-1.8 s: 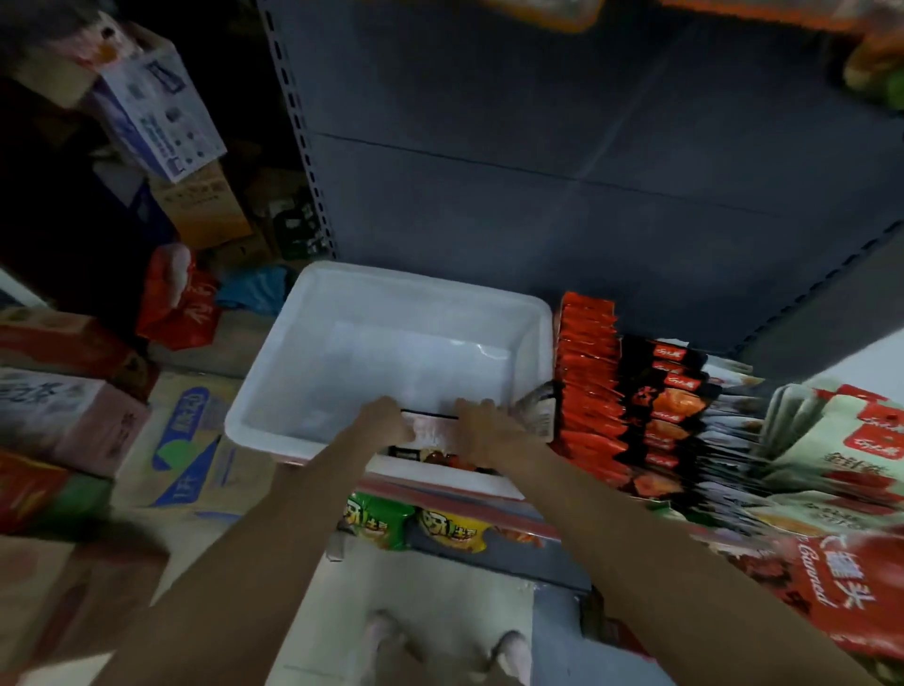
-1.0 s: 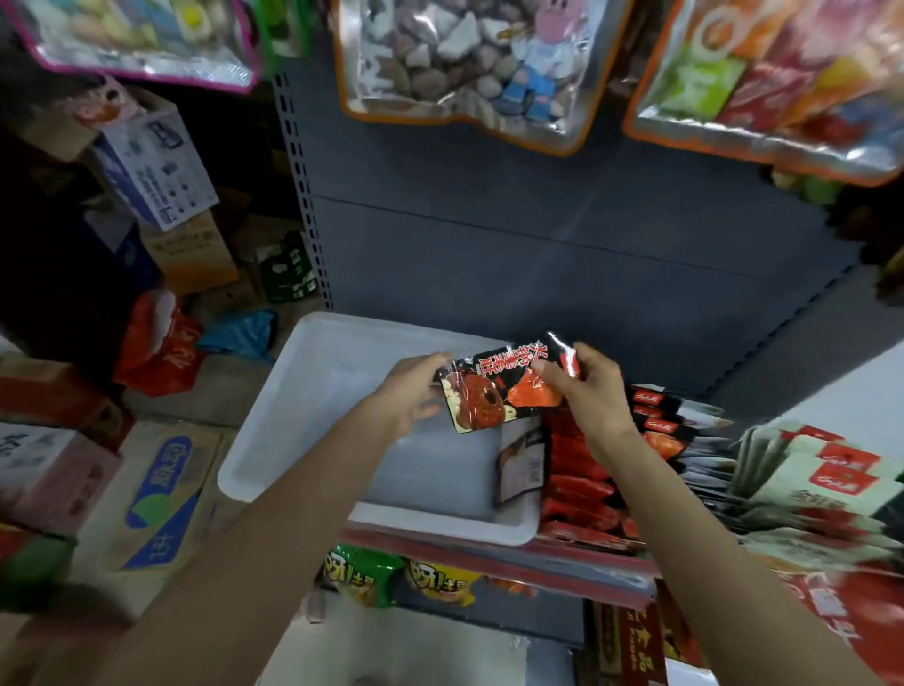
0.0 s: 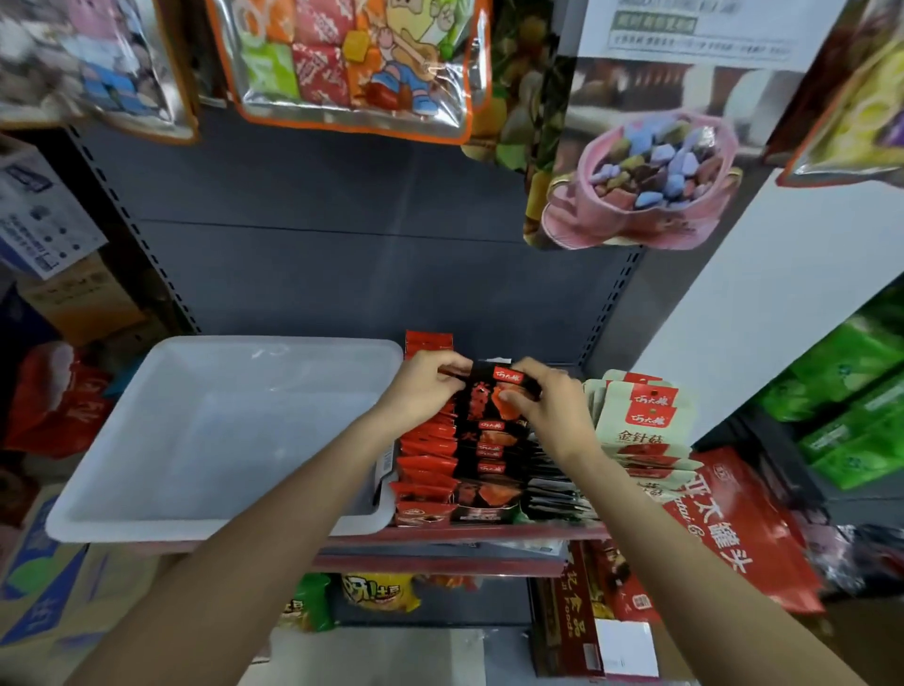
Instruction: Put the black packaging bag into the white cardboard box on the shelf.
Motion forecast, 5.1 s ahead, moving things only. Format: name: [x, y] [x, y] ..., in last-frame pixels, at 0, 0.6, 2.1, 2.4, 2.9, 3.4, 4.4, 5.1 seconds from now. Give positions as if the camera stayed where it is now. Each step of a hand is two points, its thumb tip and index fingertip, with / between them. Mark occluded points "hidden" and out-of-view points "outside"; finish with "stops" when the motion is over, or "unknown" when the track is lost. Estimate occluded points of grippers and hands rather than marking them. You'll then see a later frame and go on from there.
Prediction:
black snack packet with orange print: [383, 478] [385, 458] [401, 364] [482, 360] [536, 338] [496, 387] [477, 375] hidden
left hand: [458, 379]/[476, 364] [365, 408]/[376, 399] [368, 345]/[368, 348] [444, 355]/[420, 304] [455, 395]/[470, 381] [462, 408]/[474, 399] [416, 487]/[413, 391] [397, 394]/[400, 353]
right hand: [500, 391]/[501, 382] [398, 405]/[390, 385] [415, 343]/[410, 344] [494, 384]/[503, 349] [562, 319]/[571, 314] [514, 381]/[504, 374] [427, 531]/[430, 409] [412, 411]/[422, 342]

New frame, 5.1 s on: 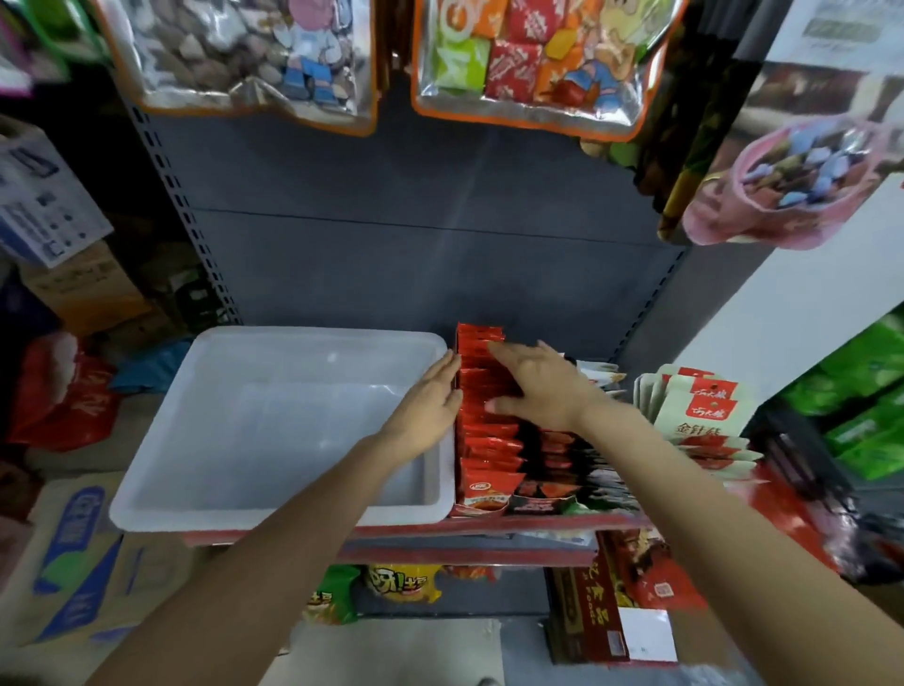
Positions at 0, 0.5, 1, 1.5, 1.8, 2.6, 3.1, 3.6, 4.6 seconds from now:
left hand: [463, 385]/[462, 345] [488, 391]/[470, 341] [491, 502]/[487, 378] [496, 473]/[486, 370] [505, 496]/[489, 379] [542, 410]/[544, 401] [540, 418]/[547, 410] [537, 418]/[545, 404] [536, 422]/[546, 402]
right hand: [484, 401]/[488, 334] [502, 359]/[473, 336] [503, 372]/[495, 347] [512, 385]/[502, 347] [527, 372]/[533, 338] [586, 360]/[561, 350] [555, 391]/[547, 384] [570, 376]/[553, 364] [552, 401]/[536, 386]

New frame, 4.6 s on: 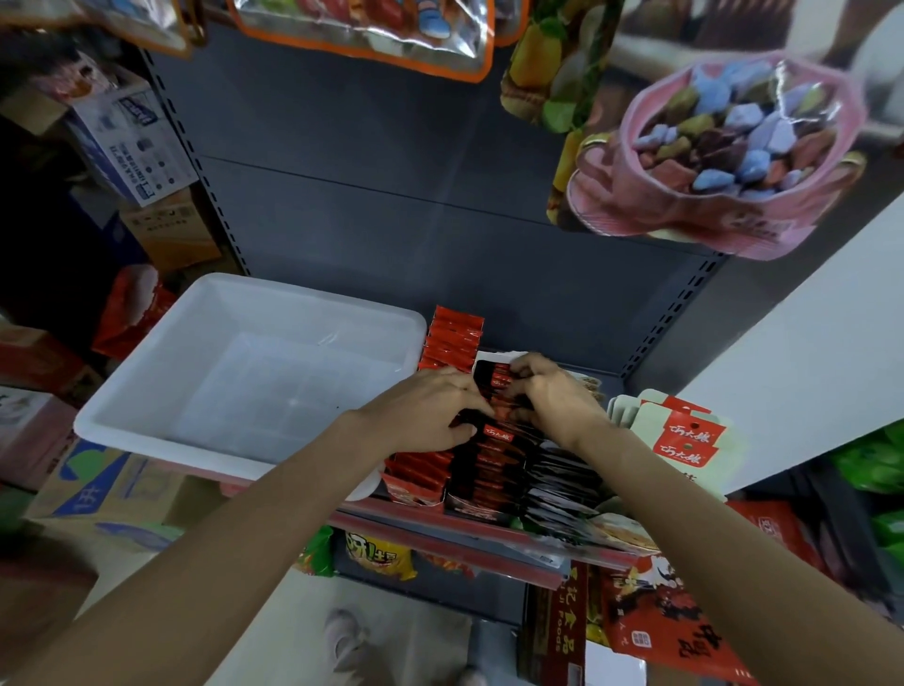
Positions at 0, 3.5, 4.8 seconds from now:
left hand: [479, 423]/[499, 404] [484, 383]/[481, 390] [482, 394]/[495, 383]
right hand: [514, 406]/[504, 386] [523, 390]/[506, 377] [526, 380]/[527, 386]

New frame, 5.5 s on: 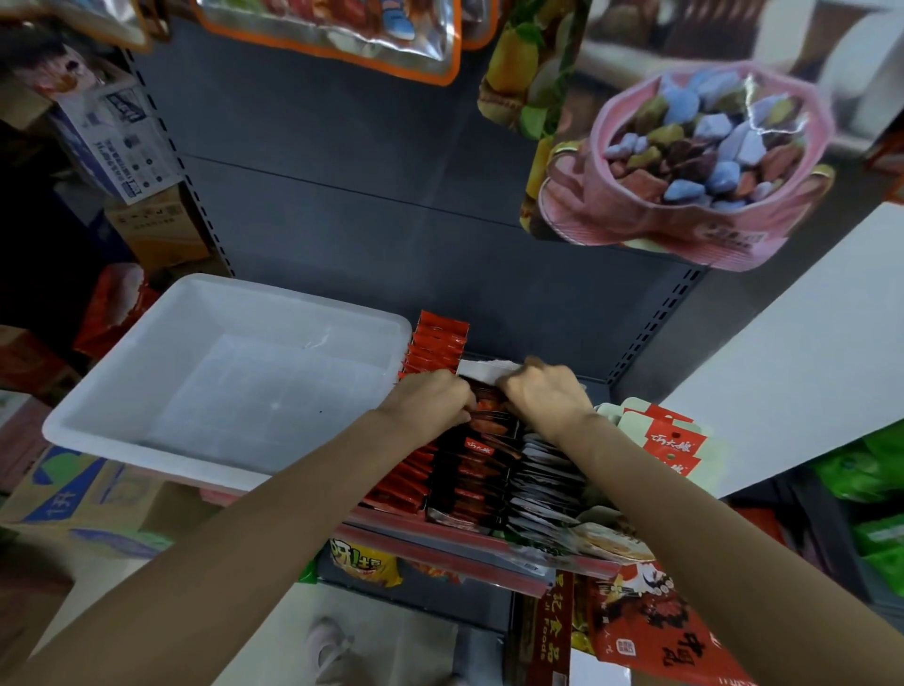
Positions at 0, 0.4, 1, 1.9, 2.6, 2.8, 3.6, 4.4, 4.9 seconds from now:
left hand: [465, 409]/[471, 408] [458, 392]/[465, 393] [453, 408]/[468, 371] [486, 393]/[489, 382] [481, 422]/[485, 420] [482, 435]/[488, 416] [495, 540]/[501, 442] [474, 472]/[478, 408] [478, 422]/[482, 374]
right hand: [518, 390]/[507, 387] [514, 397]/[496, 391] [517, 395]/[516, 405] [506, 392]/[499, 368] [515, 427]/[495, 411] [502, 429]/[494, 411] [506, 430]/[494, 424] [511, 436]/[498, 404] [505, 437]/[505, 386]

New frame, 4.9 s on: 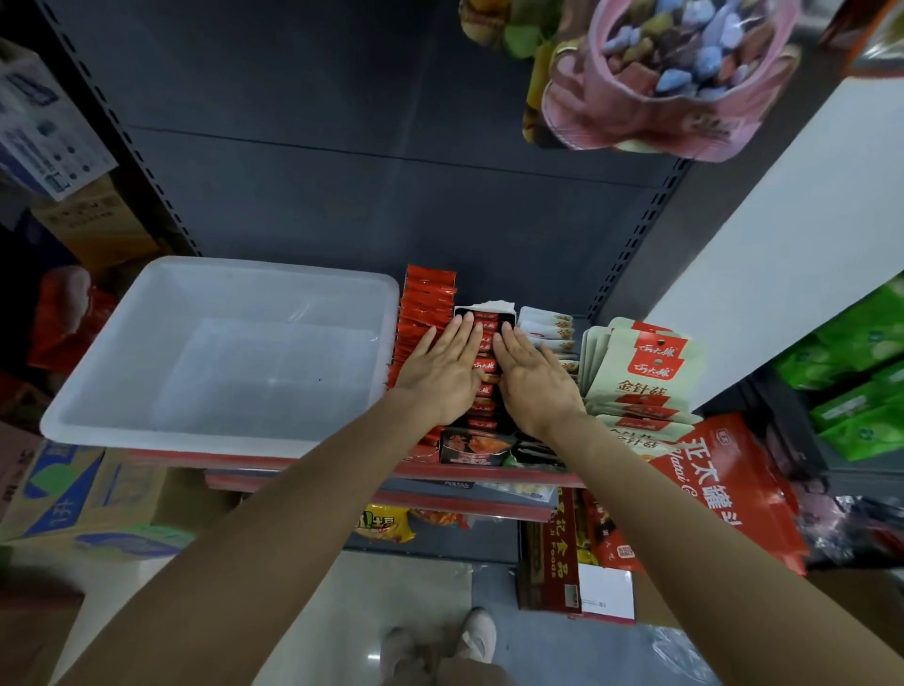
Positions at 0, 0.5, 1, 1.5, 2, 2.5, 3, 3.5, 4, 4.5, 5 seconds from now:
left hand: [479, 360]/[477, 316] [518, 335]/[528, 309] [551, 386]/[541, 332] [563, 407]/[551, 381] [553, 397]/[553, 388] [550, 398]/[551, 387] [537, 354]/[535, 350] [565, 410]/[560, 363] [540, 362]/[548, 355] [548, 389]/[540, 313] [585, 414]/[557, 372]
right hand: [506, 371]/[499, 324] [596, 304]/[583, 277] [564, 354]/[557, 325] [552, 352]/[557, 332] [561, 344]/[554, 326] [565, 333]/[563, 341] [561, 339]/[552, 330] [559, 351]/[554, 323] [565, 340]/[558, 334] [561, 360]/[547, 306] [559, 372]/[547, 308]

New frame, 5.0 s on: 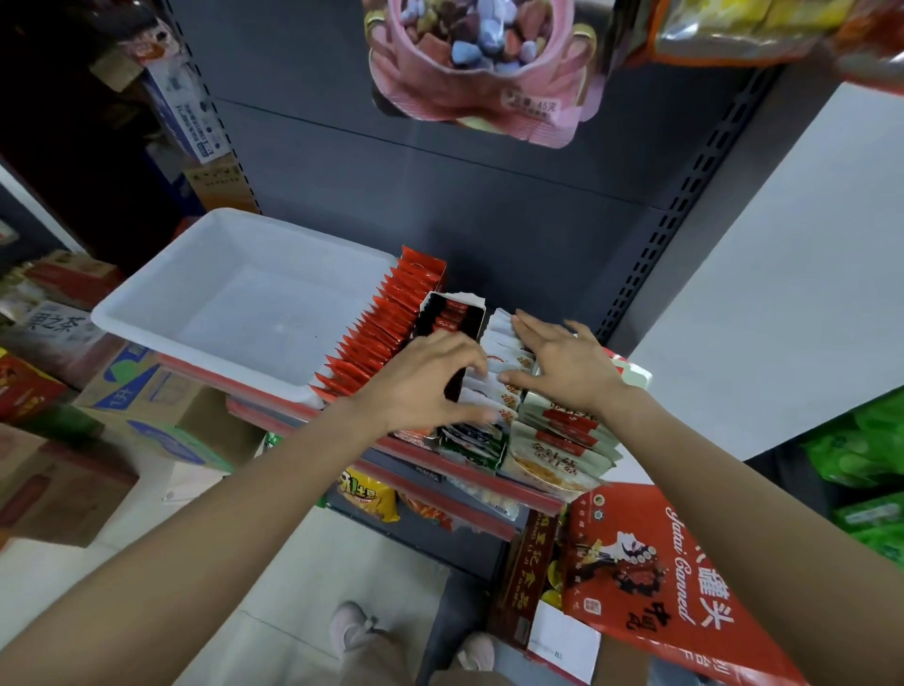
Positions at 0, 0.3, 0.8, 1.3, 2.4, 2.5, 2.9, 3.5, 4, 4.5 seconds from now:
left hand: [495, 413]/[489, 369] [478, 437]/[493, 405] [472, 406]/[500, 337] [503, 442]/[514, 331] [586, 415]/[595, 346] [605, 449]/[612, 348] [589, 445]/[608, 373] [589, 442]/[603, 396] [581, 446]/[581, 411] [575, 444]/[574, 417]
right hand: [498, 371]/[512, 310] [497, 369]/[508, 313] [508, 363]/[516, 312] [524, 368]/[518, 326] [614, 410]/[588, 374] [637, 387]/[603, 372] [646, 364]/[627, 356] [642, 385]/[620, 364] [630, 397]/[616, 378] [628, 395]/[618, 380]

